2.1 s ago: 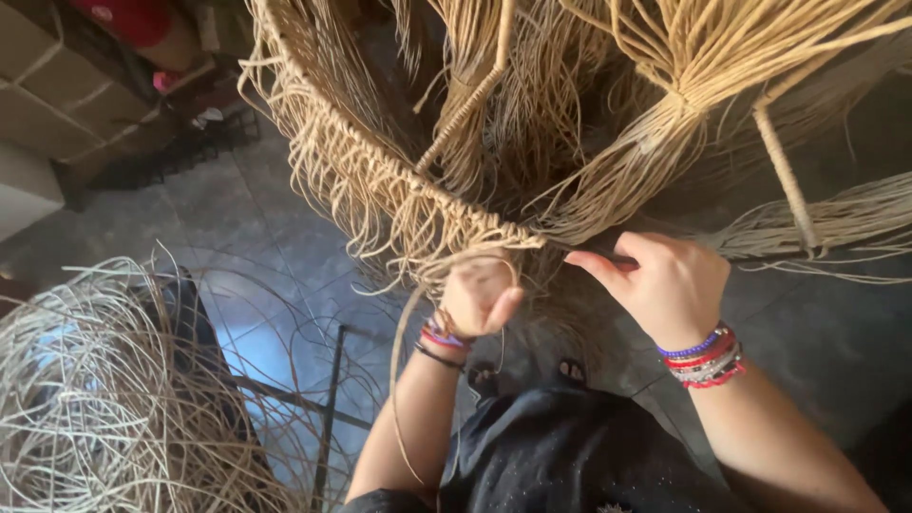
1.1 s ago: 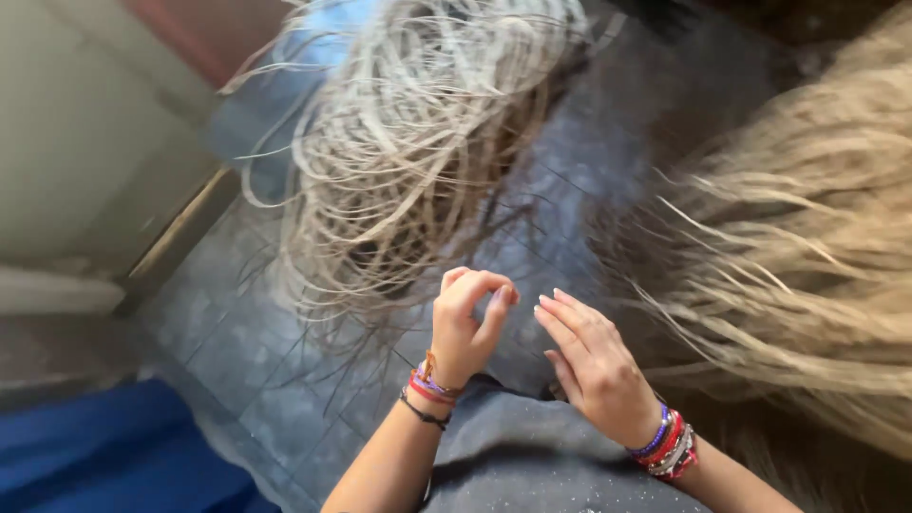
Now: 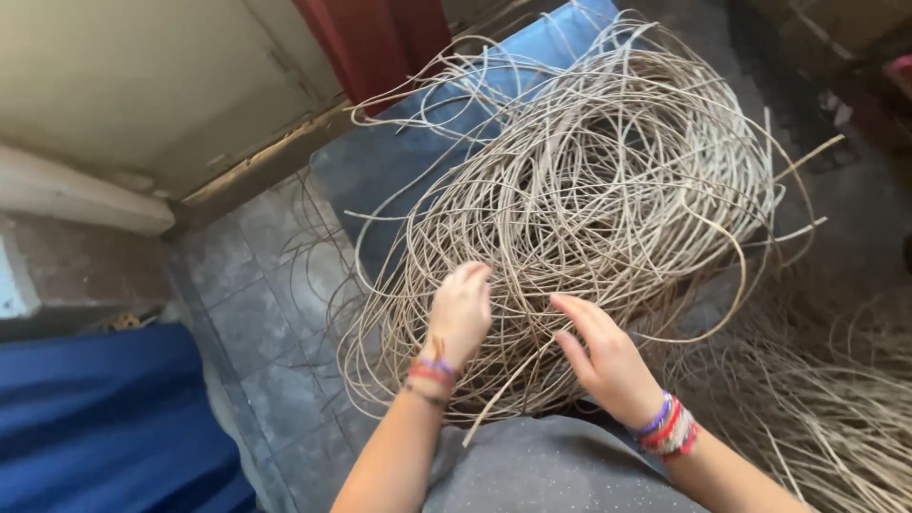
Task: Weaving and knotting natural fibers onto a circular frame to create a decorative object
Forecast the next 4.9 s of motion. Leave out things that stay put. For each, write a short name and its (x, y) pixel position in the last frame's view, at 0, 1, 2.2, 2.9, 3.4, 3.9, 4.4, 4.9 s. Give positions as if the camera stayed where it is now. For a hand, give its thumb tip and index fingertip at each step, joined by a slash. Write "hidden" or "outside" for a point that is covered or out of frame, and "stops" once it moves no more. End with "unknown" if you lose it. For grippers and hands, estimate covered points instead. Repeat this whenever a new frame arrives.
tan fiber strand: (520, 363) (556, 312) (564, 422) (588, 395) (581, 388) (590, 398) (621, 467) outside
left hand: (488, 287)/(491, 272) (557, 332)/(568, 359) (540, 313)/(559, 336) (588, 386)/(614, 411) (570, 338)/(595, 347) (561, 335)/(579, 354) (636, 440)/(639, 460) outside
right hand: (557, 335)/(551, 297) (573, 322)/(546, 304) (596, 447)/(569, 467) (594, 434)/(574, 424) (580, 416)/(565, 407) (600, 430)/(576, 413) (611, 484)/(592, 477) outside

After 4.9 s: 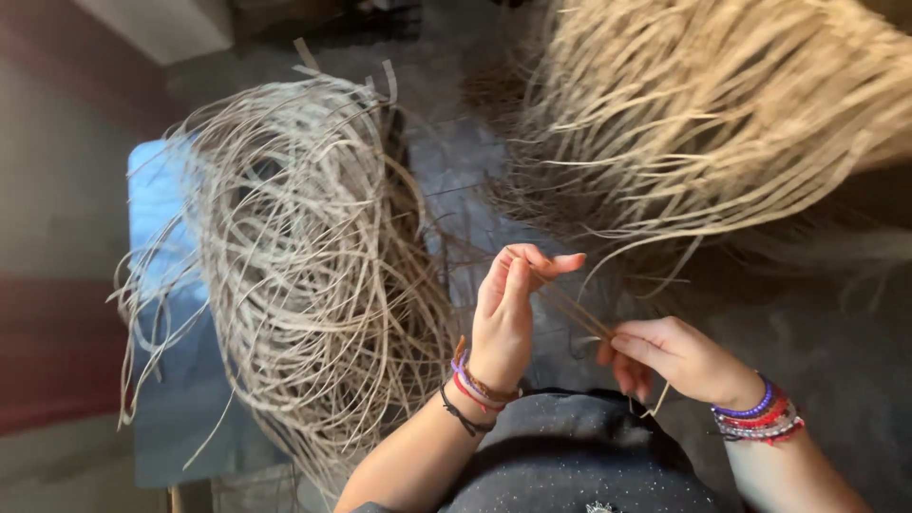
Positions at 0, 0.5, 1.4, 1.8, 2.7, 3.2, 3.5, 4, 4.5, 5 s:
tan fiber strand: (577, 313) (737, 368) outside outside (907, 298) outside outside outside outside outside
left hand: (523, 259)/(545, 269) (741, 313)/(742, 271) outside (823, 366)/(811, 347) (782, 275)/(789, 278) (864, 269)/(835, 268) outside outside outside outside
right hand: (613, 340)/(605, 369) (774, 393)/(773, 420) outside outside outside outside outside outside outside outside

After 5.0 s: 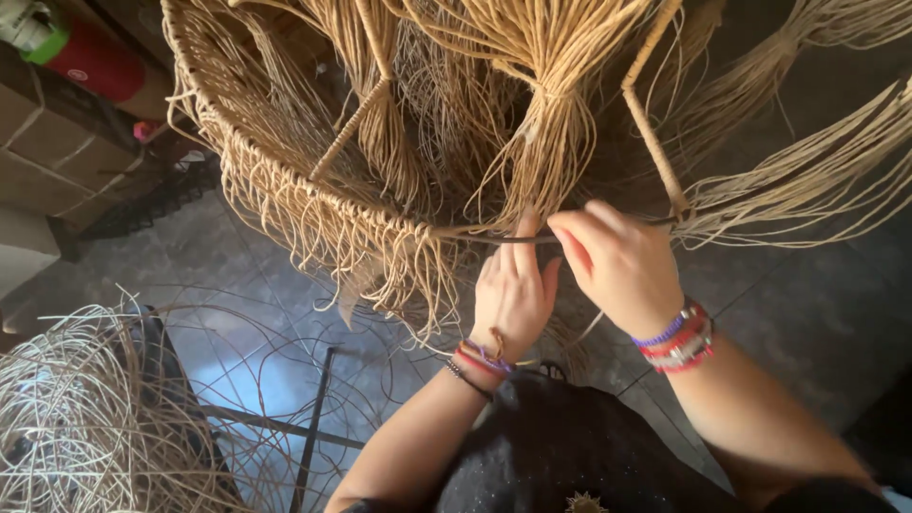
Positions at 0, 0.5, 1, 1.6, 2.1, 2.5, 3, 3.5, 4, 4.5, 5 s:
tan fiber strand: (549, 235) (573, 261) (574, 260) (564, 276) (562, 279) (562, 275) (562, 278) (564, 283) (559, 281) (559, 286) (550, 283)
left hand: (555, 261)/(529, 221) (596, 321)/(588, 310) (576, 254)/(566, 248) (562, 308)/(562, 306) (576, 324)/(579, 344) (583, 351)/(582, 366) (564, 305)/(578, 311) (565, 356)/(562, 373) (558, 306)/(574, 320) (567, 324)/(574, 334) (543, 344)/(536, 352)
right hand: (560, 231)/(556, 216) (587, 315)/(576, 288) (594, 269)/(590, 260) (573, 288)/(573, 277) (579, 279)/(569, 270) (576, 274)/(567, 265) (579, 280)/(572, 269) (580, 276)/(571, 269) (572, 279)/(564, 272) (573, 279)/(566, 274) (558, 281)/(552, 275)

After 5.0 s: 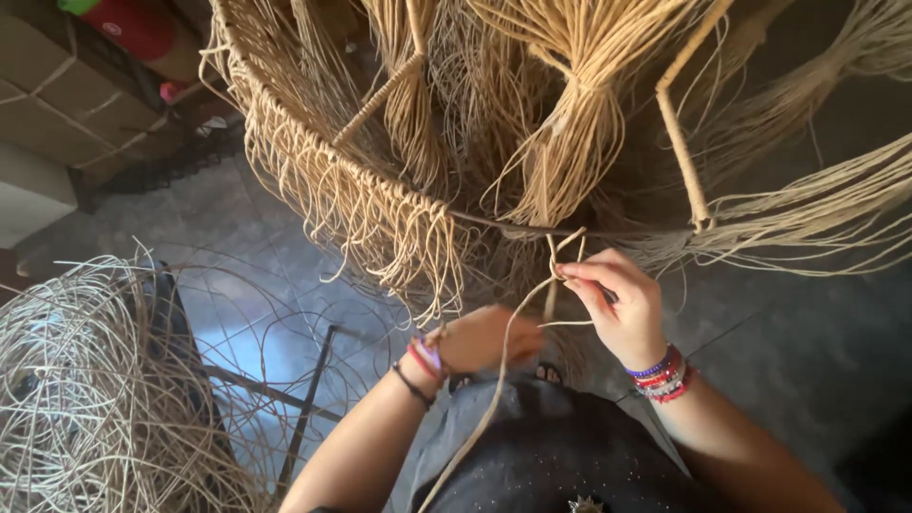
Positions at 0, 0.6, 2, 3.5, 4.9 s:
circular frame with knotted fibers: (534, 114) (534, 114) (534, 114) (502, 97) (232, 304)
tan fiber strand: (556, 278) (526, 265) (486, 251) (446, 249) hidden
left hand: (542, 338)/(534, 346) (476, 343)/(458, 337) (410, 138)/(449, 166) (439, 311)/(477, 306) outside
right hand: (564, 277)/(559, 271) (530, 264)/(528, 260) (515, 277)/(499, 278) (505, 240)/(506, 212) outside

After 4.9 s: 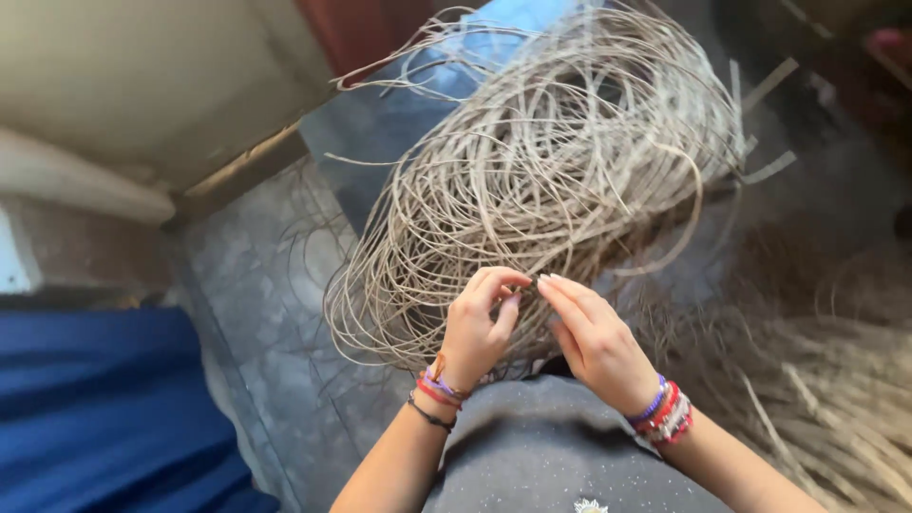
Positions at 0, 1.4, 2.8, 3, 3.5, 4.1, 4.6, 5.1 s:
tan fiber strand: hidden (532, 217) (569, 304) (597, 364) (524, 287) (504, 301) (481, 319) (489, 310)
left hand: (512, 300)/(527, 288) (457, 159)/(477, 163) (505, 212)/(541, 233) (479, 214)/(479, 258) (484, 197)/(518, 212) (475, 280)/(534, 322) (467, 171)/(470, 176) (492, 253)/(527, 286)
right hand: (556, 323)/(542, 287) (588, 244)/(559, 240) (605, 279)/(572, 256) (628, 300)/(598, 281) (545, 352)/(522, 366) (515, 323)/(514, 334) (498, 406)/(489, 407) (488, 352)/(487, 345)

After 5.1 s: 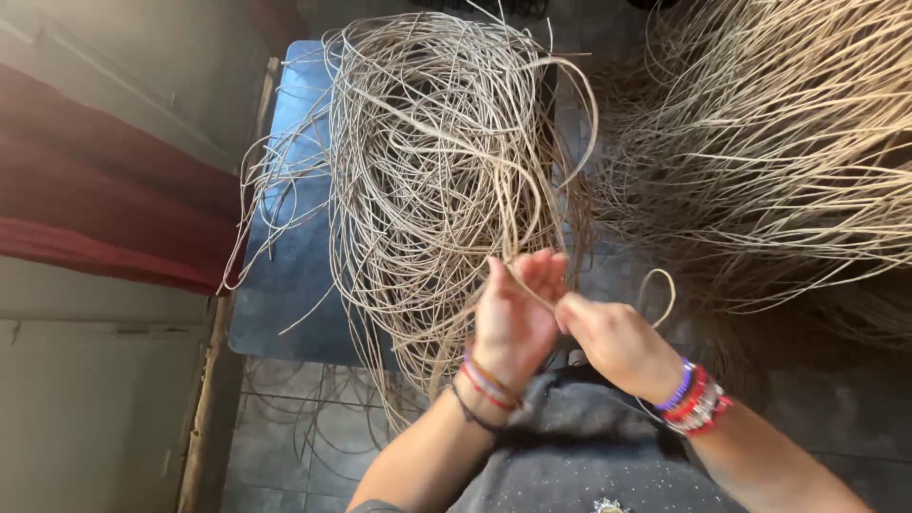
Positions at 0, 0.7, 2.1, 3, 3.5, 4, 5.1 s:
tan fiber strand: (534, 292) (529, 304) (516, 287) (518, 276) (524, 247) (530, 288) (531, 247)
left hand: (490, 256)/(538, 247) (443, 239)/(469, 248) (471, 253)/(498, 253) (484, 250)/(515, 250) (510, 269)/(520, 249) (455, 233)/(468, 227) (504, 270)/(511, 240)
right hand: (568, 317)/(559, 315) (575, 324)/(584, 343) (547, 303)/(550, 323) (545, 288)/(542, 299) (550, 286)/(551, 293) (582, 315)/(591, 336) (564, 276)/(550, 277)

